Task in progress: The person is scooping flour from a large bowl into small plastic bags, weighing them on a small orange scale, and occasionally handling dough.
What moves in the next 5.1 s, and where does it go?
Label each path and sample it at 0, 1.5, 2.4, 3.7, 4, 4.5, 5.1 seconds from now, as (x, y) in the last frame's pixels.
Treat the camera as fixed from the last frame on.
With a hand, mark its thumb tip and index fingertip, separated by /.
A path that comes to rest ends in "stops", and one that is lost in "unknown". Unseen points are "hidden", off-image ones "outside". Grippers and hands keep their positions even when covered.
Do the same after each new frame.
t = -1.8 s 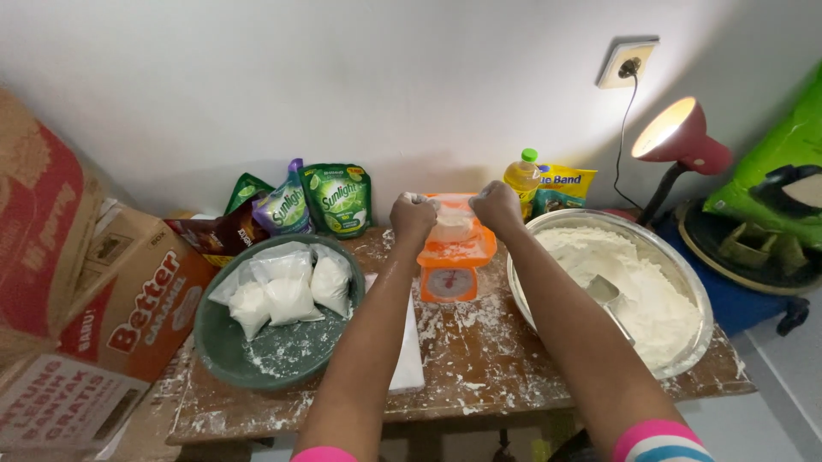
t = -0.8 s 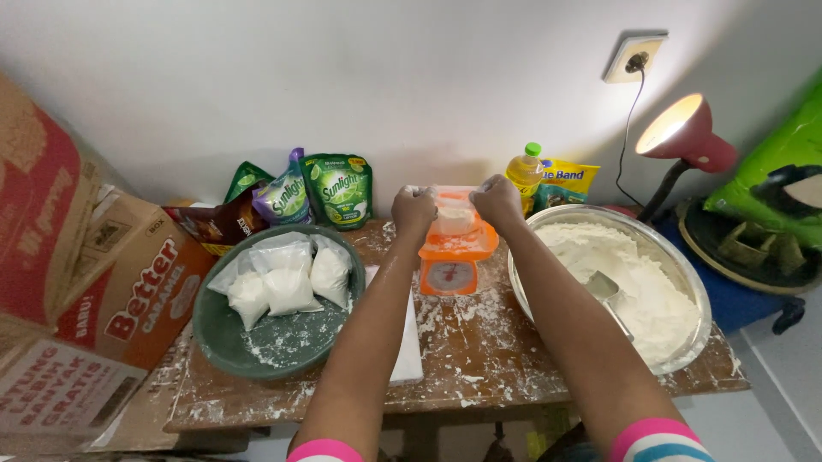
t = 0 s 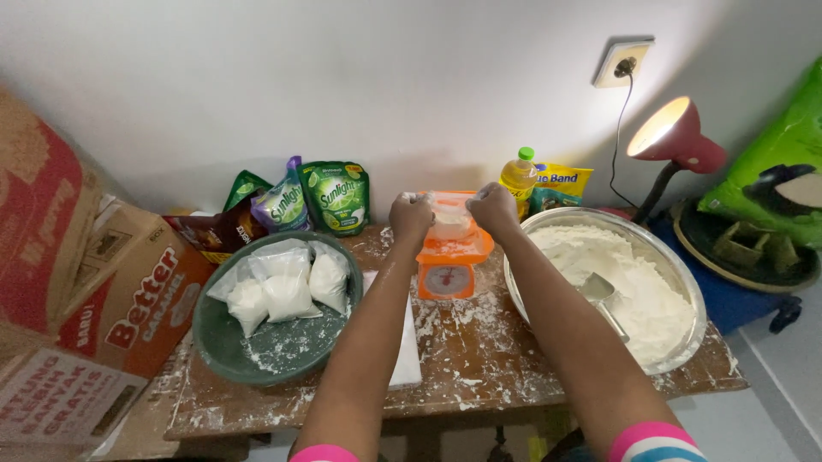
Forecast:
small clear plastic bag of flour: (450, 218) (449, 216) (497, 201) (559, 273) (559, 282) (563, 277) (555, 281)
metal flour scoop: (598, 291) (598, 291) (598, 291) (598, 291) (598, 291) (602, 305) (623, 276)
left hand: (432, 195)/(426, 201) (429, 196)/(422, 203) (475, 172)/(472, 178) (547, 267)/(538, 261) (548, 283)/(538, 287) (543, 277)/(539, 287) (533, 275)/(532, 287)
right hand: (474, 202)/(477, 199) (477, 203)/(477, 202) (519, 180)/(523, 176) (578, 260)/(579, 258) (577, 270)/(580, 268) (609, 331)/(612, 333) (648, 312)/(649, 296)

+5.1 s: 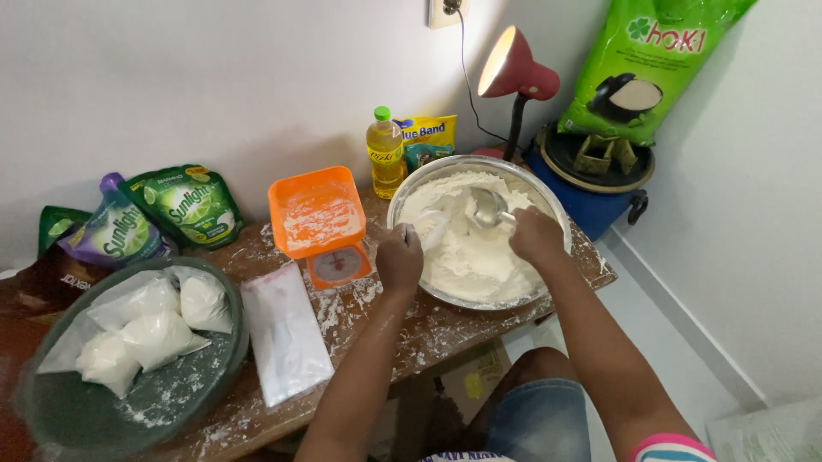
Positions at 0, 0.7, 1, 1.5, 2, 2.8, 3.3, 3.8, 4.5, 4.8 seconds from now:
metal flour scoop: (487, 208) (468, 199) (488, 204) (469, 261) (461, 248) (467, 224) (491, 208) (467, 226) (459, 219) (466, 200)
left hand: (407, 230)/(410, 241) (402, 229)/(405, 237) (407, 228)/(410, 236) (412, 221)/(413, 230) (413, 224)/(410, 230) (427, 238)/(426, 214) (419, 221)/(427, 207) (428, 230)/(435, 215) (417, 219)/(421, 205) (412, 216)/(414, 203)
right hand: (516, 234)/(515, 220) (493, 206)/(488, 206) (529, 217)/(524, 212) (515, 263)/(504, 262) (492, 242)/(487, 241) (495, 228)/(495, 229) (534, 213)/(533, 209) (511, 217)/(512, 218) (454, 192)/(457, 189) (497, 178)/(498, 188)

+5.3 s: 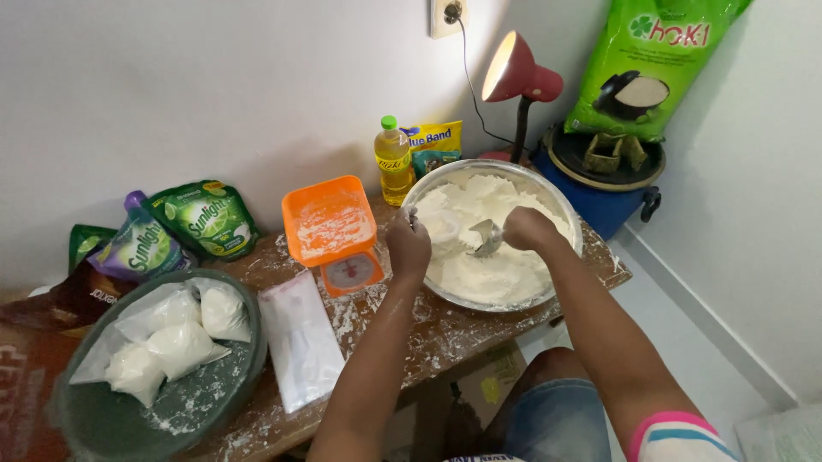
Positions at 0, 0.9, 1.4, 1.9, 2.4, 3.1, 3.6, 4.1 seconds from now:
metal flour scoop: (485, 237) (473, 223) (474, 202) (487, 229) (496, 205) (455, 224) (508, 210) (487, 244)
left hand: (414, 221)/(416, 208) (427, 225)/(427, 230) (417, 223)/(419, 232) (416, 224)/(417, 234) (415, 222)/(416, 233) (427, 221)/(428, 229) (415, 221)/(414, 231) (417, 222)/(417, 228)
right hand: (510, 233)/(516, 240) (506, 213)/(509, 214) (499, 194)/(510, 203) (508, 235)/(513, 236) (532, 204)/(538, 205) (461, 208)/(465, 201) (526, 214)/(535, 217) (495, 233)/(498, 234)

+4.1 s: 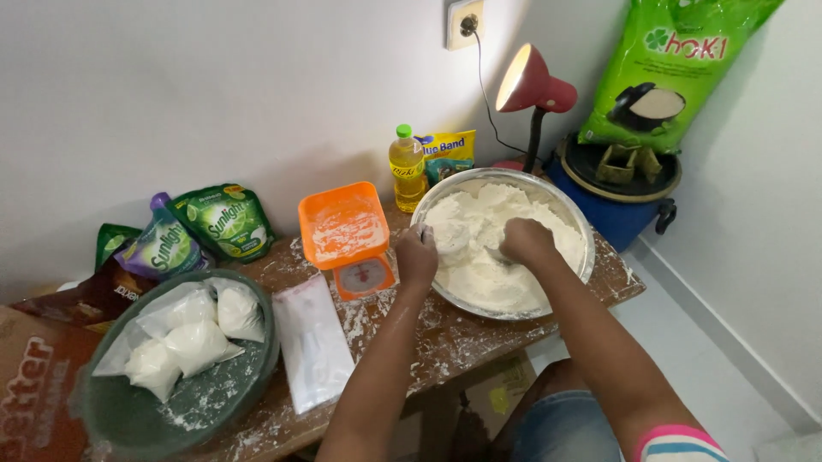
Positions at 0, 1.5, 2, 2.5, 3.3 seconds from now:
small clear plastic bag of flour: (451, 240) (454, 248) (460, 212) (396, 185) (330, 213)
left hand: (429, 229)/(430, 235) (434, 237)/(425, 243) (430, 197)/(429, 195) (363, 169)/(363, 173) (294, 206)/(299, 208)
right hand: (507, 243)/(510, 243) (470, 236)/(475, 229) (488, 188)/(486, 184) (416, 157)/(419, 155) (350, 182)/(354, 182)

